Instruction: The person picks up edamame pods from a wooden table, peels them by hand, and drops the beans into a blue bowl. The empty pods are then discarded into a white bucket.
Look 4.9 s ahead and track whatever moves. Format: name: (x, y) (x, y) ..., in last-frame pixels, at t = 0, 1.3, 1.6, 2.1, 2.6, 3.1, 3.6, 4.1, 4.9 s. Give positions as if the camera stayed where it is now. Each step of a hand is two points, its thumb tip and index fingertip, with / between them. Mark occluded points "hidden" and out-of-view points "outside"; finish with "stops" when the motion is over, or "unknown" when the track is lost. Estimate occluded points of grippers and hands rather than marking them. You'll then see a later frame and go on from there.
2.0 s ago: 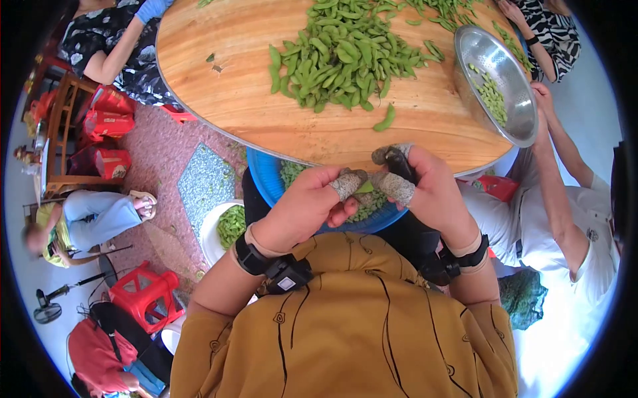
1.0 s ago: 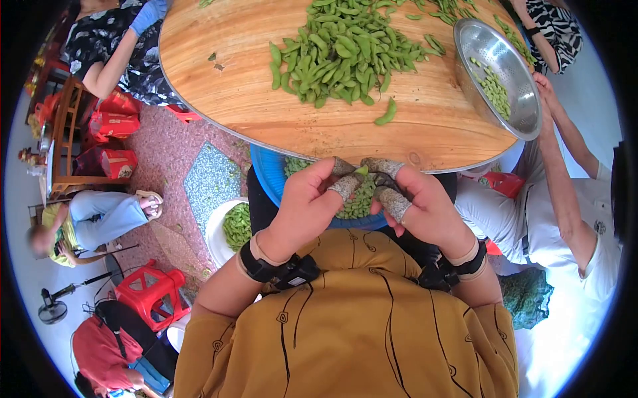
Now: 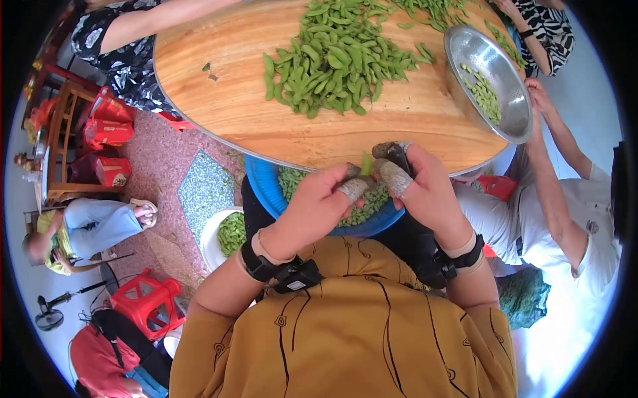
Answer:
small black knife: (397, 157) (365, 197) (366, 201) (374, 192) (372, 196) (376, 197) (380, 202) (364, 212) hidden
green edamame pod: (366, 164) (350, 190) (349, 196) (349, 204) (353, 207) (356, 215) (360, 213) (345, 218) (268, 189)
left hand: (357, 193)/(369, 188) (319, 210)/(327, 201) (332, 204)/(339, 205) (341, 207)/(346, 217) (347, 206)/(350, 217) (350, 216)/(359, 225) (354, 219)/(364, 224) (335, 219)/(345, 219) (269, 199)/(276, 195)
right hand: (383, 172)/(379, 162) (363, 202)/(349, 202) (365, 207)/(352, 206) (365, 198)/(359, 202) (363, 212)/(358, 210) (363, 206)/(362, 210) (370, 215)/(367, 213) (358, 223)/(363, 222) (359, 162)/(353, 147)

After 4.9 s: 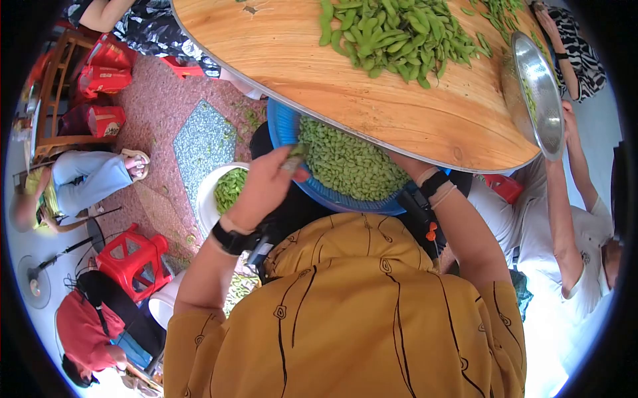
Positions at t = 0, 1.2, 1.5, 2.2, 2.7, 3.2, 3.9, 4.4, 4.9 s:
small black knife: hidden (479, 230) (482, 232) (458, 65) (480, 119) (461, 169) (456, 173) (449, 176) (450, 181)
green edamame pod: (442, 69) (442, 69) (442, 69) (439, 72) (450, 121) (439, 149) (441, 165) (430, 170) (434, 178)
left hand: (297, 163)/(304, 158) (236, 221)/(236, 206) (244, 196)/(245, 187) (323, 199)/(334, 189) (393, 180)/(408, 158) (425, 166)/(430, 170) (417, 180)/(424, 187) (402, 179)/(412, 167) (420, 167)/(433, 181)
right hand: (393, 135)/(386, 118) (473, 229)/(468, 222) (478, 236)/(480, 230) (445, 75)/(452, 78) (464, 126)/(459, 131) (464, 187)/(449, 158) (459, 183)/(442, 168) (450, 187)/(433, 179) (454, 197)/(434, 180)

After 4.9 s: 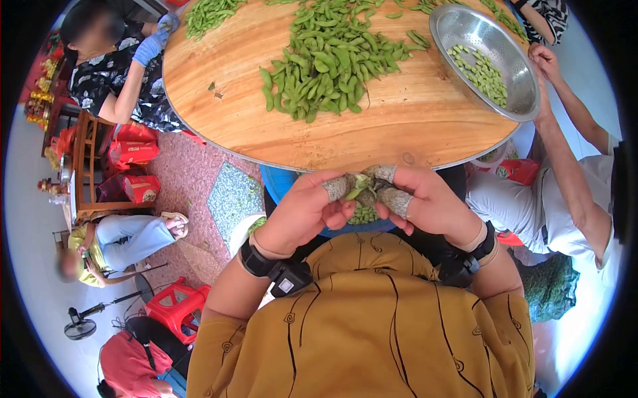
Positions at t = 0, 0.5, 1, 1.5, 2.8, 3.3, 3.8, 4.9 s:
small black knife: (381, 185) (395, 179) (384, 189) (387, 177) (338, 64) (422, 101) (410, 145) (389, 175)
green edamame pod: hidden hidden hidden hidden hidden (391, 102) (375, 163) (364, 161)
left hand: (343, 182)/(358, 190) (331, 202)/(348, 199) (335, 217)/(352, 214) (342, 200)/(351, 198) (292, 230)/(287, 216) (347, 180)/(349, 161) (367, 183)/(374, 191) (357, 186)/(362, 195)
right hand: (391, 199)/(364, 188) (393, 175)/(388, 163) (379, 201)/(384, 188) (374, 197)/(372, 194) (333, 75)/(350, 69) (405, 105)/(407, 110) (393, 166)/(385, 158) (392, 192)/(368, 173)

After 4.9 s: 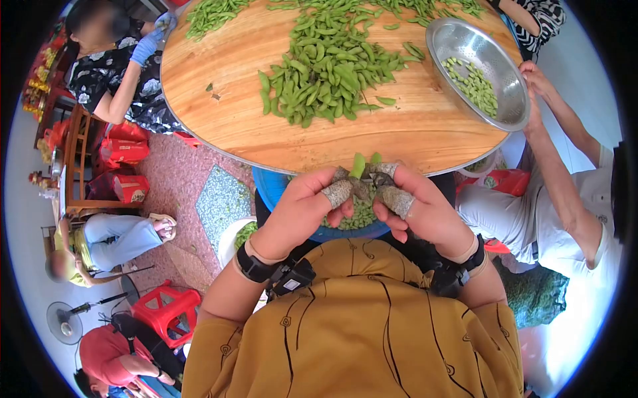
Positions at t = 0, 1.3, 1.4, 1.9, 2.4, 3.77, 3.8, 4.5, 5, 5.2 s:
small black knife: (382, 180) (379, 191) (383, 189) (368, 201) (355, 207) (388, 173) (390, 163) (387, 175) (378, 182) (374, 189)
green edamame pod: (358, 166) (354, 199) (361, 198) (350, 203) (330, 207) (250, 224) (248, 227) hidden hidden hidden
green edamame pod: (376, 160) (376, 160) (376, 160) (376, 160) (376, 160) (376, 160) (367, 166) (353, 170) (361, 178) (358, 189)
left hand: (351, 190)/(355, 199) (345, 201)/(354, 204) (351, 211)/(364, 210) (343, 221)/(353, 223) (315, 218)/(326, 221) (252, 248)/(260, 227) (248, 252)/(255, 233) (348, 197)/(363, 195) (335, 206)/(342, 196) (339, 215)/(343, 207)
right hand: (384, 196)/(362, 178) (385, 204)/(364, 191) (386, 208)/(365, 196) (365, 207)/(372, 193) (361, 216)/(362, 204) (371, 187)/(386, 176) (375, 171)/(393, 163) (385, 193)/(375, 177) (376, 195)/(358, 182) (379, 201)/(357, 191)

